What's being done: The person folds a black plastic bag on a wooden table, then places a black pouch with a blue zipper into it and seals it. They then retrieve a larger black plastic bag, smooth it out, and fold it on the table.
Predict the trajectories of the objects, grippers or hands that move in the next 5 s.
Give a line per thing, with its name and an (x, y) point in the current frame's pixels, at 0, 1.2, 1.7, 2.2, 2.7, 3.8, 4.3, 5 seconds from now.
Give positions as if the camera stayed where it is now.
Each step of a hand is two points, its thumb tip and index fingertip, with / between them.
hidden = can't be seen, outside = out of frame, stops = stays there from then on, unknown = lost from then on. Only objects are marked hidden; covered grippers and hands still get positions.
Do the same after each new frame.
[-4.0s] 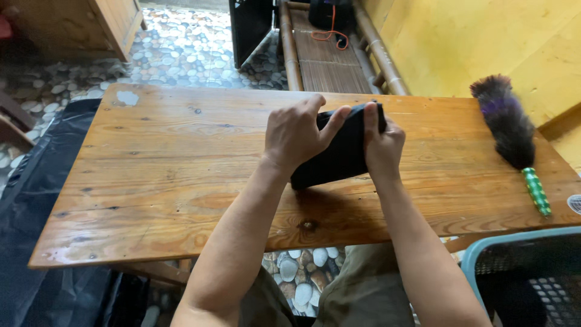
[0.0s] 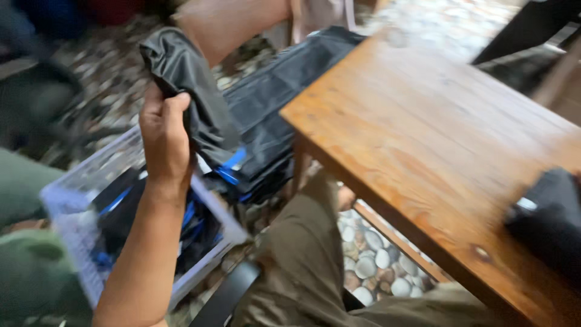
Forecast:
folded black plastic bag: (550, 223) outside outside outside outside outside outside outside
black pouch with blue zipper: (198, 100) (489, 138) (496, 129) (456, 176) (440, 172) (521, 140) (498, 132) (483, 131)
left hand: (185, 98)/(188, 87) (473, 184)/(485, 178) outside/(570, 102) (564, 188)/(527, 153) (520, 167)/(511, 151) outside outside outside
right hand: outside/(570, 186) outside outside outside outside outside outside outside

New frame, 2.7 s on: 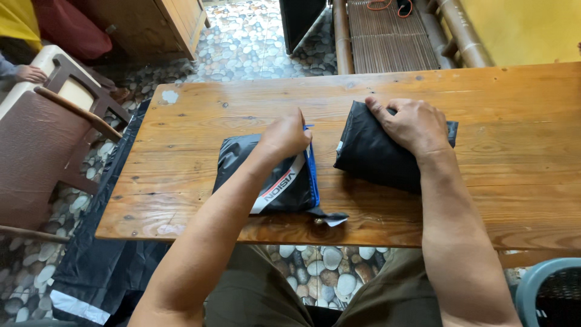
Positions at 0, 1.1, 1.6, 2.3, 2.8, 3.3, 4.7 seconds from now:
folded black plastic bag: (389, 150) (366, 136) (347, 140) (341, 147) (341, 144) (349, 151) (326, 147)
black pouch with blue zipper: (270, 174) (269, 130) (257, 132) (251, 136) (254, 123) (261, 98) (320, 69)
left hand: (310, 133)/(300, 125) (325, 92)/(317, 89) (309, 92)/(305, 90) (303, 91)/(300, 89) (317, 101)/(310, 100) (337, 113)/(325, 86) (317, 139)/(295, 117)
right hand: (370, 98)/(383, 119) (341, 96)/(374, 104) (329, 117)/(349, 108) (322, 125)/(336, 107) (323, 124)/(338, 105) (335, 116)/(329, 83) (363, 114)/(359, 86)

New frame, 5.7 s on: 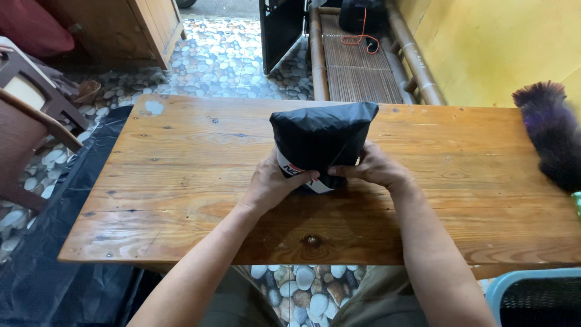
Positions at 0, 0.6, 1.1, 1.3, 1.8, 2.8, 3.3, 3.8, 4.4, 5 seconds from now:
black pouch with blue zipper: (321, 145) (316, 140) (282, 117) (296, 125) (358, 170) (351, 169) stops
left hand: (318, 174)/(295, 156) (315, 163)/(293, 155) (300, 129)/(290, 131) (302, 127)/(309, 148) (349, 164)/(339, 112) (343, 167)/(350, 145) (346, 161)/(343, 156) (347, 160)/(341, 154) (355, 158)/(355, 135) (354, 155)/(352, 145)
right hand: (334, 173)/(336, 151) (325, 164)/(333, 151) (322, 131)/(332, 116) (329, 123)/(343, 109) (354, 156)/(344, 126) (376, 179)/(372, 162) (371, 174)/(371, 161) (375, 155)/(372, 149) (374, 151)/(371, 149) (366, 152)/(364, 132)

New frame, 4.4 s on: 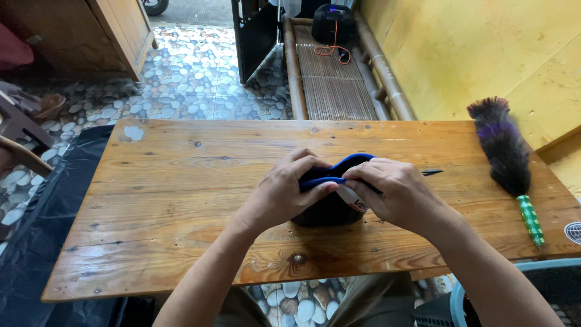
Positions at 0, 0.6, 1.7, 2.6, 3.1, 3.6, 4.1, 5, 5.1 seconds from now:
black pouch with blue zipper: (331, 196) (329, 196) (320, 202) (315, 204) (319, 200) (318, 198) (315, 204) (306, 196) (307, 196)
left hand: (334, 187)/(333, 165) (333, 184)/(330, 174) (319, 183)/(317, 172) (317, 187)/(306, 190) (313, 185)/(309, 189) (313, 182)/(314, 182) (302, 180)/(309, 165) (282, 169)/(294, 161) (292, 175)/(295, 158)
right hand: (350, 181)/(347, 178) (343, 181)/(340, 164) (318, 191)/(310, 177) (290, 201)/(301, 189) (288, 177)/(292, 168) (294, 168)/(307, 169) (300, 164)/(315, 171) (330, 185)/(329, 168) (329, 183)/(328, 170)

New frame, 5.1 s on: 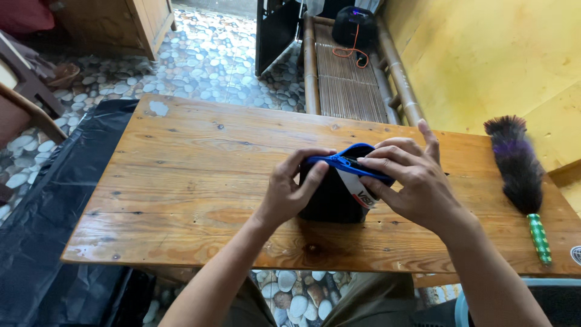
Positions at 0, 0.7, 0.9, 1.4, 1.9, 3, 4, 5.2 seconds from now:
black pouch with blue zipper: (339, 187) (342, 191) (342, 190) (345, 191) (344, 190) (340, 193) (334, 187) (351, 178)
left hand: (327, 165)/(331, 149) (347, 188)/(345, 166) (348, 184)/(344, 168) (347, 175)/(345, 153) (344, 179)/(345, 142) (343, 175)/(340, 162) (347, 175)/(344, 157) (343, 147)/(323, 151)
right hand: (360, 178)/(362, 164) (358, 191)/(356, 181) (357, 192)/(353, 179) (362, 174)/(359, 170) (359, 176)/(362, 155) (341, 169)/(344, 158) (369, 156)/(378, 160) (376, 162)/(376, 164)

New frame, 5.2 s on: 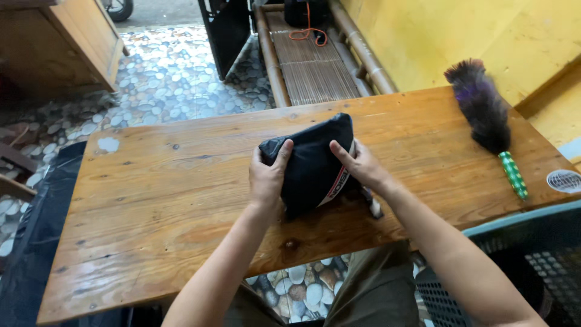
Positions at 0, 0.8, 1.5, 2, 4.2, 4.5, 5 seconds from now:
black pouch with blue zipper: (310, 165) (317, 164) (376, 184) outside hidden hidden hidden
large black plastic bag with white stripe: (35, 250) (35, 250) (35, 250) (35, 250) (35, 250) (35, 250) (71, 269)
left hand: (291, 137)/(277, 146) (296, 134)/(288, 143) (329, 166)/(329, 170) (540, 295)/(525, 266) (319, 292)/(317, 289) (144, 326)/(146, 317) outside
right hand: (330, 144)/(335, 144) (352, 125)/(345, 145) (415, 149)/(411, 162) outside unknown

